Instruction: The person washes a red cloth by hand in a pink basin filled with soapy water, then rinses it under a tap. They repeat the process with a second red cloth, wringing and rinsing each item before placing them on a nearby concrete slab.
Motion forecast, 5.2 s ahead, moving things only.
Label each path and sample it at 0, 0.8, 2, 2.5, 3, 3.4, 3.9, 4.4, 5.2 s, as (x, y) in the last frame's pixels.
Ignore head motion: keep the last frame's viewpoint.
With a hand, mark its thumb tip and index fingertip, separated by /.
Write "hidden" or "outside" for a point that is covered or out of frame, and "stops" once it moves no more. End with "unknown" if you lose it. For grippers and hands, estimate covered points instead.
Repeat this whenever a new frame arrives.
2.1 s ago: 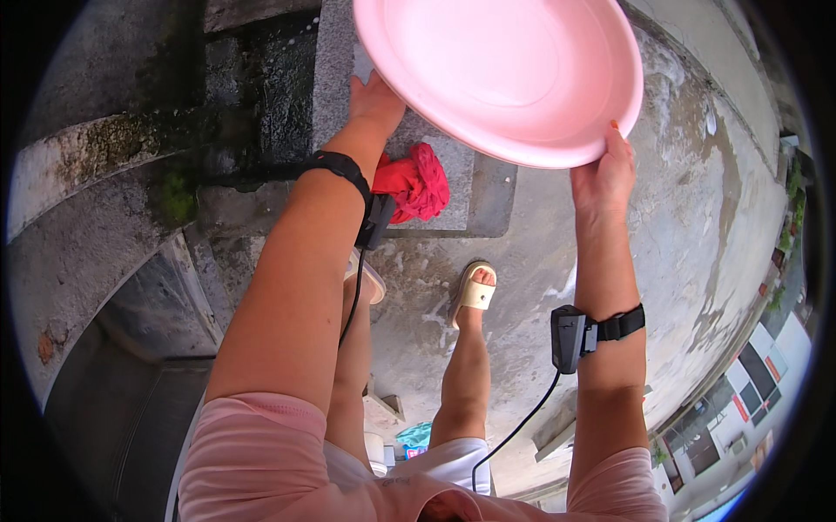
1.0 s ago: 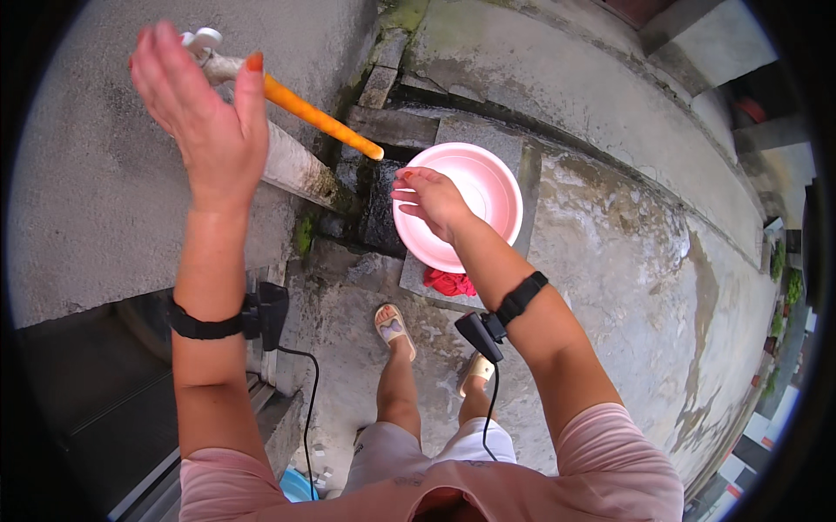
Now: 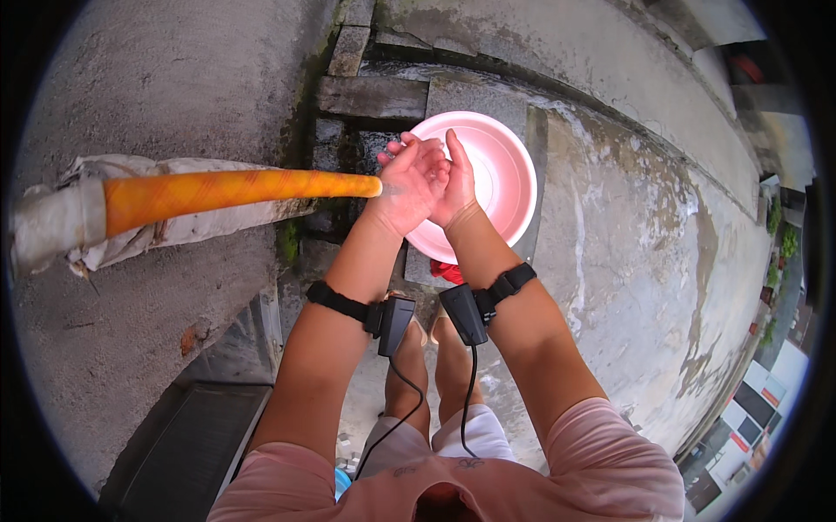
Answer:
small pinkish-red cloth: (480, 268) (480, 268) (480, 268) (450, 204) (451, 217) (426, 203) (458, 197) (443, 201) (428, 209)
left hand: (408, 139)/(432, 146) (436, 210)/(433, 204) (427, 201)/(422, 201) (421, 199)/(425, 202) (430, 196)/(426, 197) (420, 213)/(430, 220) (423, 209)/(426, 214) (429, 196)/(424, 199) (416, 204)/(426, 207)
right hand: (440, 132)/(405, 137) (450, 225)/(443, 220) (472, 191)/(479, 178) (484, 194)/(490, 181) (472, 201)/(475, 202) (434, 243)/(435, 237) (463, 216)/(467, 192) (477, 191)/(484, 183) (422, 237)/(420, 229)

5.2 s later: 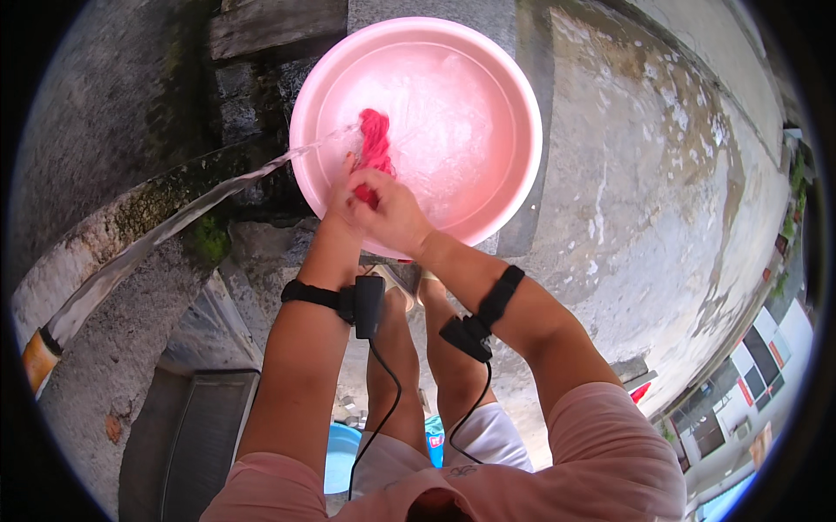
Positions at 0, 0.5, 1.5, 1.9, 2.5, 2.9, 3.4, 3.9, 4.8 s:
small pinkish-red cloth: (374, 154) (420, 137) (407, 135) (388, 151) (414, 160) (397, 163) (416, 170) (417, 156) (421, 195)
left hand: (356, 150)/(376, 148) (405, 180)/(403, 181) (346, 152)/(346, 149) (383, 165)/(372, 161) (324, 161)/(337, 149) (393, 170)/(371, 142) (384, 169)/(374, 169) (370, 162)/(366, 158) (399, 175)/(430, 178)
right hand: (359, 206)/(355, 195) (432, 150)/(442, 138) (465, 164)/(458, 146) (442, 164)/(442, 153) (486, 190)/(501, 194) (436, 166)/(431, 152) (426, 173)/(428, 157) (453, 155)/(455, 141) (408, 203)/(411, 172)

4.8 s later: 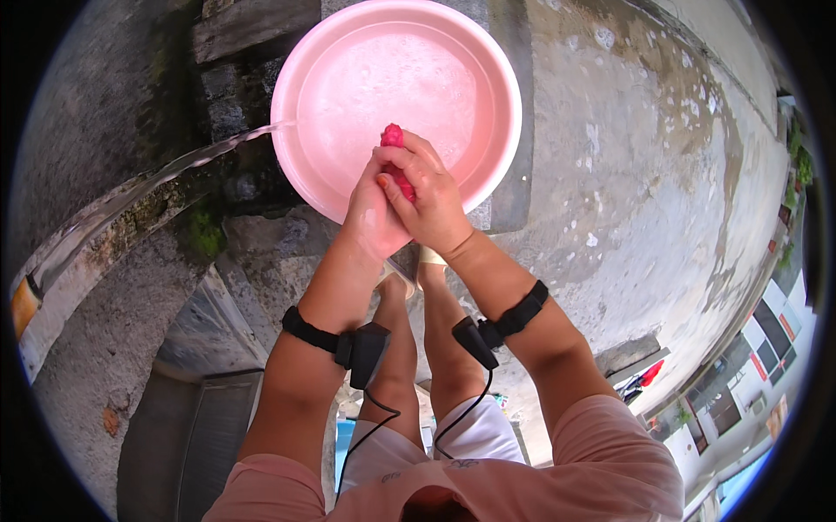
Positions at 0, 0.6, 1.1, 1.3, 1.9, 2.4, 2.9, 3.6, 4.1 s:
small pinkish-red cloth: (397, 163) (509, 195) (481, 195) (482, 196) stops
larger red cloth: (420, 236) (420, 236) (437, 224) (433, 231) (383, 245) (381, 105) (362, 128) (366, 132) (382, 118)
left hand: (379, 150)/(409, 150) (411, 163)/(421, 176) (416, 238)/(433, 208) (413, 233)/(424, 220) (365, 263)/(359, 225) (371, 157)/(339, 112) (330, 117)/(363, 111) (340, 128)/(357, 128) (358, 160)/(333, 119)
right hand: (386, 173)/(384, 140) (550, 177)/(537, 179) (476, 190)/(483, 188) (469, 197)/(489, 184) (459, 209)/(447, 195) (414, 119)/(420, 79) (367, 171)/(364, 156) (365, 153)/(366, 130) (431, 116)/(430, 86)

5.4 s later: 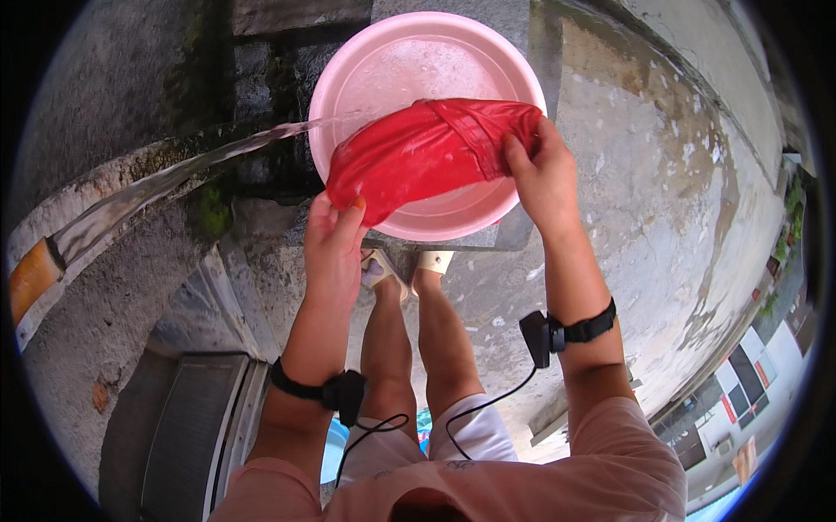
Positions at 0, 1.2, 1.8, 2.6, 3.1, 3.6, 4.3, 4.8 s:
larger red cloth: (428, 151) (438, 126) (407, 136) (405, 140) (406, 150) (403, 139) (400, 128) (402, 135)
left hand: (350, 200)/(341, 177) (368, 193)/(363, 163) (410, 161)/(395, 130) (372, 144)/(397, 140) (397, 153)/(380, 133) (228, 147)/(263, 81) (368, 141)/(365, 136) (367, 145)/(361, 140)
right hand: (510, 144)/(523, 129) (494, 156)/(501, 148) (460, 132)/(473, 115) (385, 192)/(399, 165) (422, 132)/(418, 96) unknown

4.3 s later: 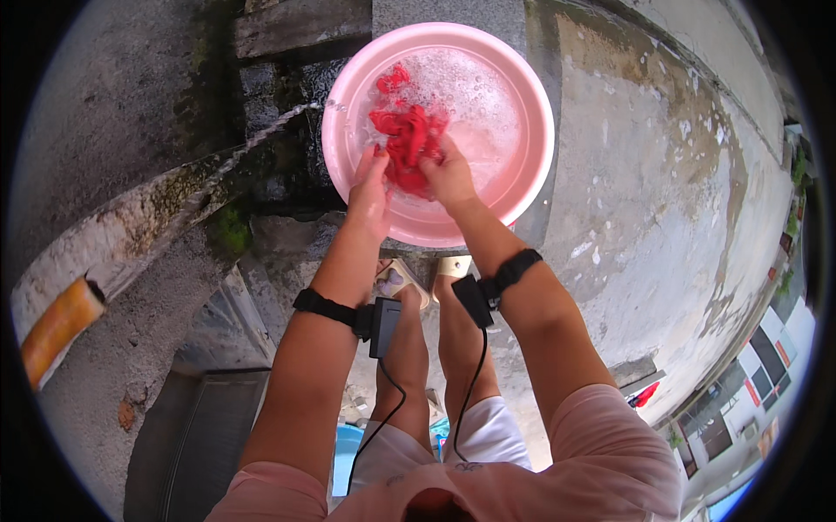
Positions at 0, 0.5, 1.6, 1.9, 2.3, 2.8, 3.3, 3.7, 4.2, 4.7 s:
pink plastic basin: (438, 134) (438, 134) (438, 134) (438, 134) (432, 130) (471, 113) (560, 287) (545, 349) (598, 334) (636, 225)
larger red cloth: (410, 138) (413, 145) (421, 178) (407, 193) (352, 180) (399, 175) (555, 316) (532, 301) (525, 278) (502, 252)
left hand: (380, 154)/(376, 149) (380, 158)/(373, 153) (381, 139)/(409, 143) (389, 157)/(390, 156) (319, 155)/(345, 148) (355, 133)/(391, 117) (565, 273)/(563, 264) (540, 256)/(540, 259) (523, 234)/(531, 241) (477, 206)/(502, 205)
right hand: (422, 160)/(431, 142) (467, 132)/(483, 119) (419, 168)/(422, 148) (417, 156)/(406, 158) (516, 174)/(532, 169) (539, 202)/(540, 181) (552, 360)/(556, 344) (534, 382)/(532, 377) (612, 365)/(621, 363) (648, 289)/(658, 279)

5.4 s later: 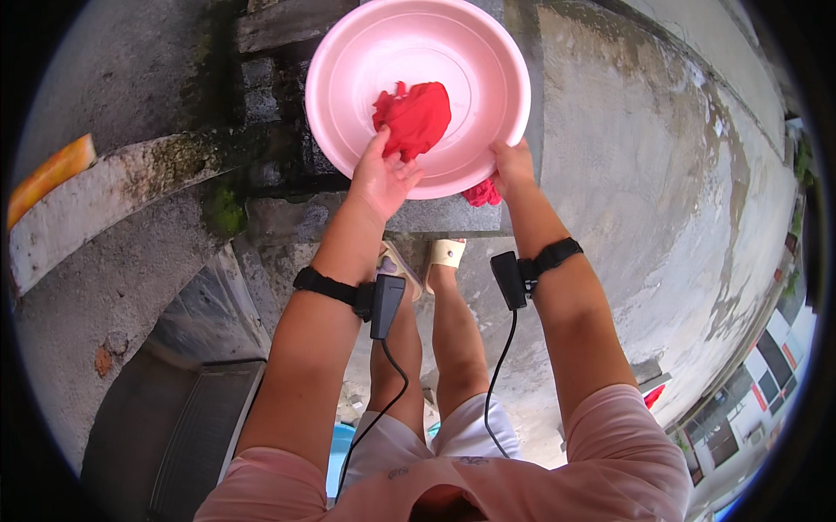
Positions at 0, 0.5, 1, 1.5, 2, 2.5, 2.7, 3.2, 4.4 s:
pink plastic basin: (418, 97) (412, 106) (412, 106) (412, 106) (419, 93) (421, 120) (416, 123) stops
small pinkish-red cloth: (482, 193) (482, 193) (482, 193) (482, 193) (482, 193) (498, 200) (503, 203) (500, 148) (383, 99)
larger red cloth: (413, 120) (411, 127) (411, 127) (411, 127) (411, 127) (411, 127) (411, 127) (422, 137) (418, 160)
left hand: (378, 124)/(393, 130) (192, 70)/(227, 22) (222, 71)/(241, 68) (242, 72)/(258, 69) (360, 145)/(336, 152) (376, 193)/(363, 192) (364, 195)/(337, 180) (425, 168)/(404, 126) (378, 119)/(387, 122)

